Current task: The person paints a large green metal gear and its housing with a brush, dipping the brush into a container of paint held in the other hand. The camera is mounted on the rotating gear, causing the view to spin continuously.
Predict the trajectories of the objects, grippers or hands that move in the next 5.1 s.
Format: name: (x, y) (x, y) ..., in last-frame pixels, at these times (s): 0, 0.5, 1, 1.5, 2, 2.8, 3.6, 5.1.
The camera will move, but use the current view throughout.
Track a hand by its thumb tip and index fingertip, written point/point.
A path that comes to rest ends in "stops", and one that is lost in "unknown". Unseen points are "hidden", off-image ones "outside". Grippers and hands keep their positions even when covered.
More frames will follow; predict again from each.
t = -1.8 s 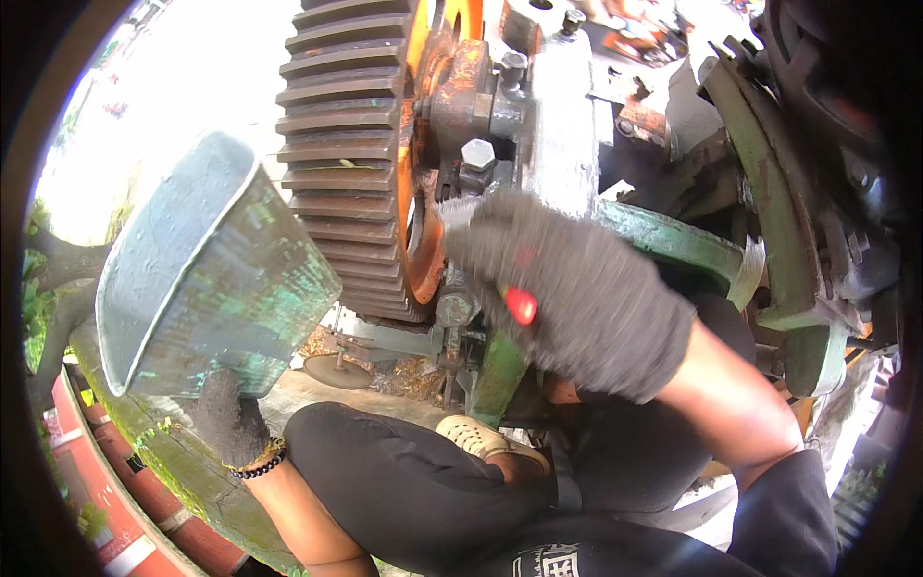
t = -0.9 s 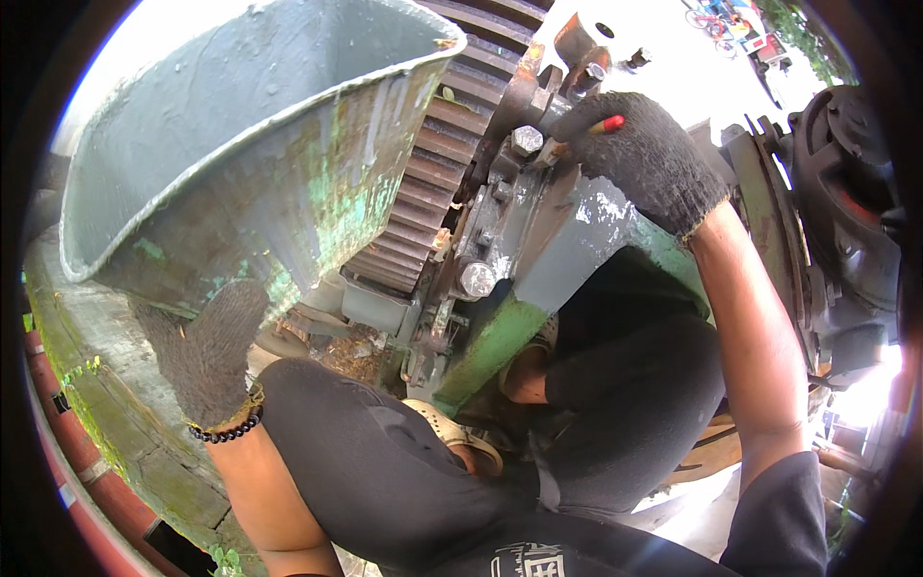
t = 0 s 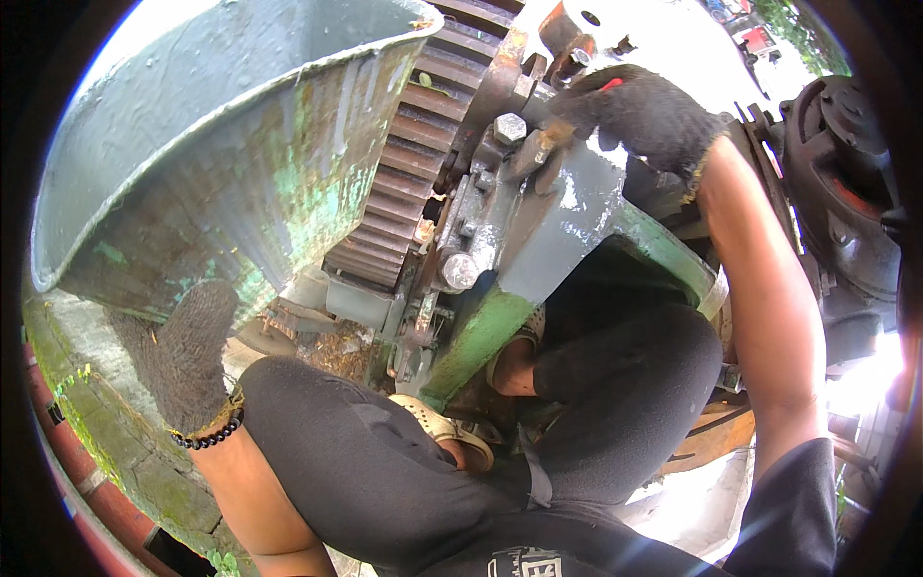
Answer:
paint-stained green container: (224, 159) (226, 159) (230, 159) (245, 157) (262, 153) (299, 136) (284, 152) (298, 135)
red-tipped paintbrush: (560, 130) (534, 152) (520, 159) (527, 172) (510, 230) (552, 169) (520, 220) (483, 166)
left hand: (197, 273)/(140, 246) (204, 271)/(143, 241) (225, 281)/(142, 237) (248, 271)/(148, 208) (238, 253)/(161, 196) (234, 263)/(201, 203) (229, 269)/(188, 186) (235, 261)/(210, 210)
right hand: (585, 105)/(563, 93) (544, 142)/(544, 130) (524, 146)/(533, 141) (529, 170)/(539, 160) (516, 231)/(517, 210) (569, 169)/(575, 148) (545, 235)/(532, 205) (519, 234)/(483, 190)

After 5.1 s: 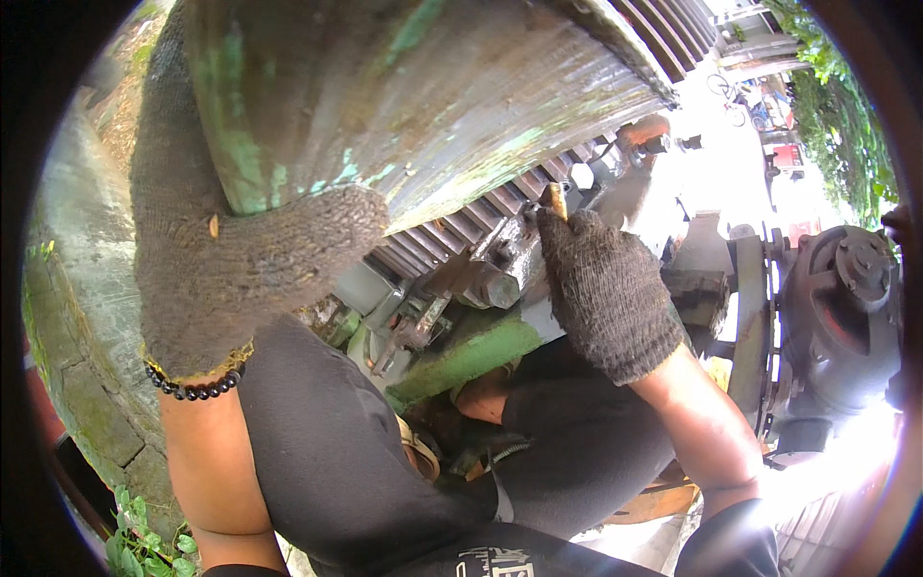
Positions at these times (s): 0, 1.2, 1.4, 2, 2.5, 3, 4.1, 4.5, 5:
paint-stained green container: (411, 94) (430, 99) (430, 96) (427, 96) (419, 95) (445, 80) hidden hidden hidden
red-tipped paintbrush: (557, 202) (610, 219) (596, 217) (622, 221) (609, 203) (608, 147) (614, 153) (622, 162) (614, 165)
left hand: (281, 190)/(281, 122) (315, 187)/(286, 87) (282, 235)/(243, 136) (278, 241)/(244, 139) (282, 253)/(255, 154) (282, 231)/(263, 136) unknown
right hand: (566, 274)/(547, 223) (617, 226)/(628, 214) (598, 229)/(608, 215) (622, 226)/(626, 214) (623, 213)/(622, 187) (599, 162)/(593, 154) (589, 156)/(605, 162) (589, 163)/(597, 152) (590, 166)/(601, 158)

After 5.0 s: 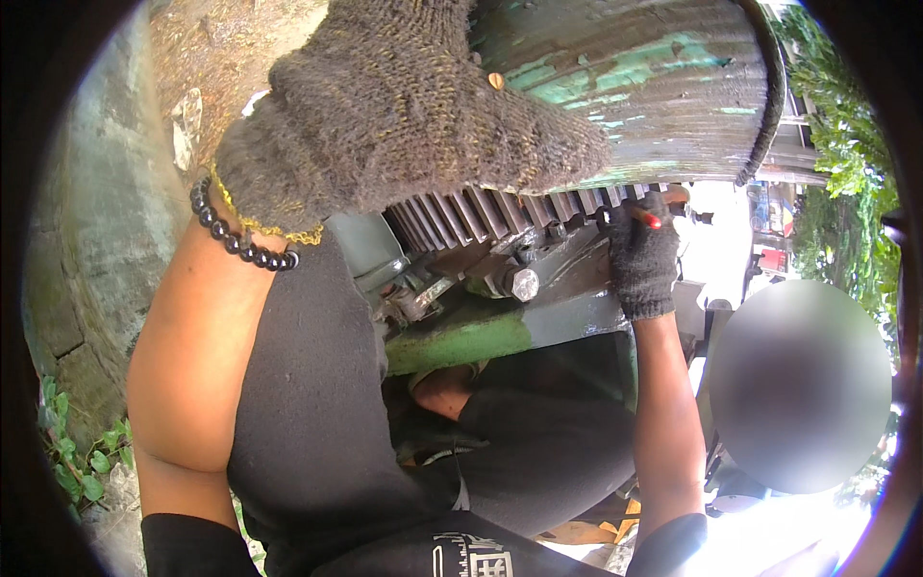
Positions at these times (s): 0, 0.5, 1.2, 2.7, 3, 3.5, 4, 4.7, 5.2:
red-tipped paintbrush: (635, 213) (612, 224) hidden hidden hidden hidden hidden (684, 199) (677, 309)
right hand: (615, 207)/(625, 204) (598, 220)/(609, 215) (620, 213)/(625, 200) (638, 215)/(629, 184) (628, 216)/(627, 193) (635, 204)/(620, 182) (633, 208)/(628, 178) (670, 192)/(657, 192) (704, 298)/(697, 295)

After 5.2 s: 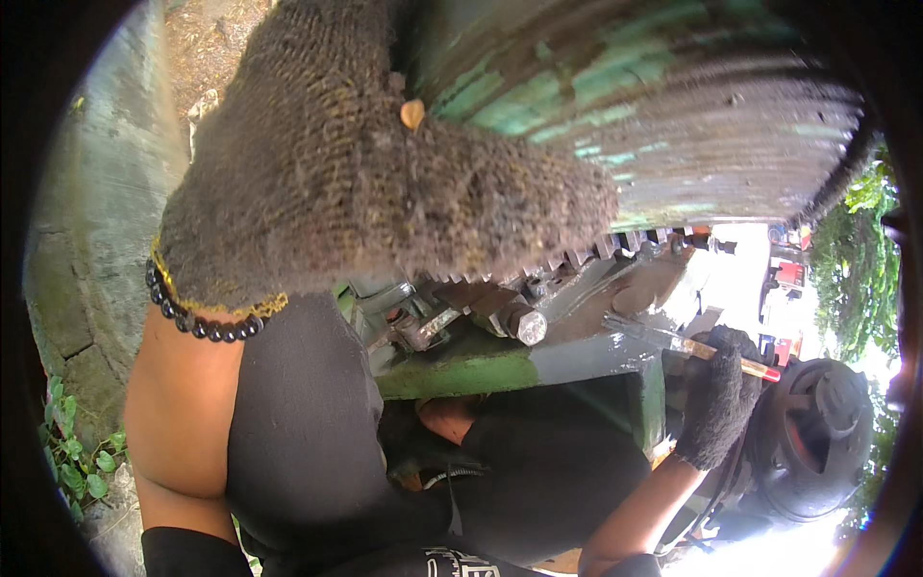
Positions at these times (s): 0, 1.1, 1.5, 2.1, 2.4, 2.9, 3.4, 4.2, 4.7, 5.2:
paint-stained green container: hidden (613, 83) (621, 100) (626, 114) (634, 217) (625, 237) (645, 176) (649, 151) (697, 155) hidden
red-tipped paintbrush: (692, 348) (684, 221) (631, 309) (711, 311) (776, 348) (758, 274) (755, 285) (717, 308) (594, 286) (636, 260)
right hand: (722, 337)/(714, 332) (644, 234)/(653, 229) (633, 322)/(640, 292) (727, 340)/(733, 317) (774, 375)/(786, 344) (783, 286)/(765, 238) (813, 287)/(801, 266) (754, 316)/(745, 301) (590, 288)/(576, 264) (626, 272)/(621, 248)

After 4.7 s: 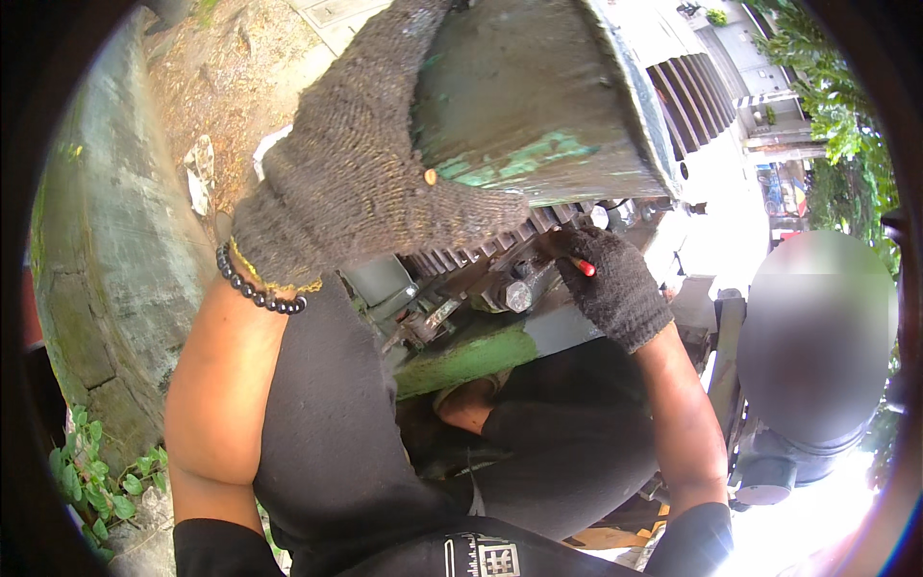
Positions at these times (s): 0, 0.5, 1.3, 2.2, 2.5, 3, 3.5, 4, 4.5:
red-tipped paintbrush: (565, 255) (601, 227) (601, 220) (591, 224) (565, 253) (572, 246) (575, 236) (554, 244) (548, 257)
right hand: (561, 258)/(546, 238) (594, 239)/(586, 219) (594, 230)/(593, 222) (571, 227)/(582, 224) (566, 252)/(566, 234) (561, 258)/(557, 238) (572, 247)/(570, 229) (539, 252)/(551, 241) (541, 279)/(536, 254)

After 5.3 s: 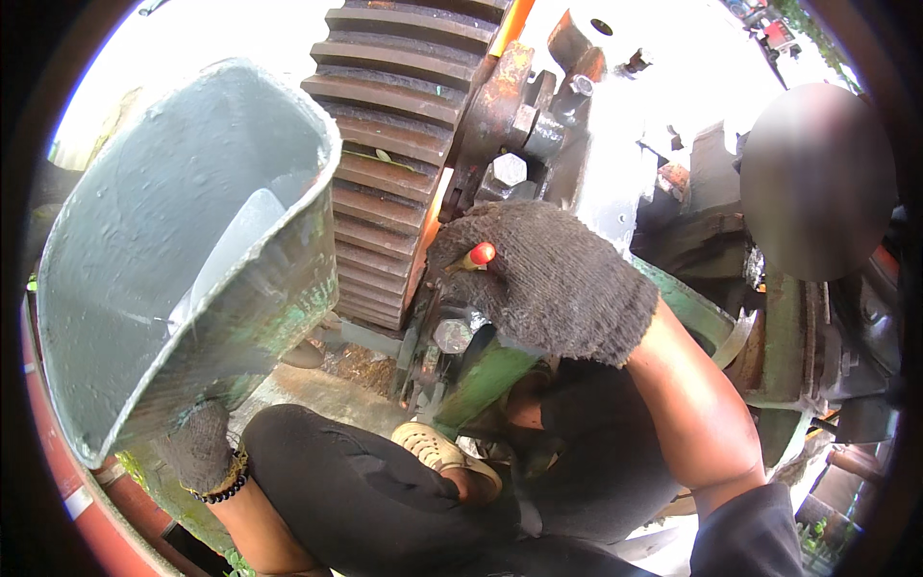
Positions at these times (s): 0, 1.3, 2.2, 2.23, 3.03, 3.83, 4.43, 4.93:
paint-stained green container: (195, 267) (211, 251) (225, 248) (226, 249) (230, 241) (239, 223) (273, 193) (259, 215)
red-tipped paintbrush: (461, 264) (453, 247) (510, 221) (511, 220) (534, 179) (472, 208) (477, 249) (571, 239)
left hand: (243, 348)/(192, 294) (246, 347)/(190, 299) (242, 358)/(186, 319) (242, 358)/(186, 319) (238, 358)/(186, 326) (240, 351)/(199, 324) (263, 313)/(182, 274) (261, 318)/(161, 255)
right hand: (461, 287)/(453, 263) (459, 259)/(452, 231) (492, 252)/(492, 213) (493, 246)/(496, 209) (538, 187)/(537, 156) (466, 219)/(482, 196) (483, 244)/(485, 227) (605, 227)/(603, 186)

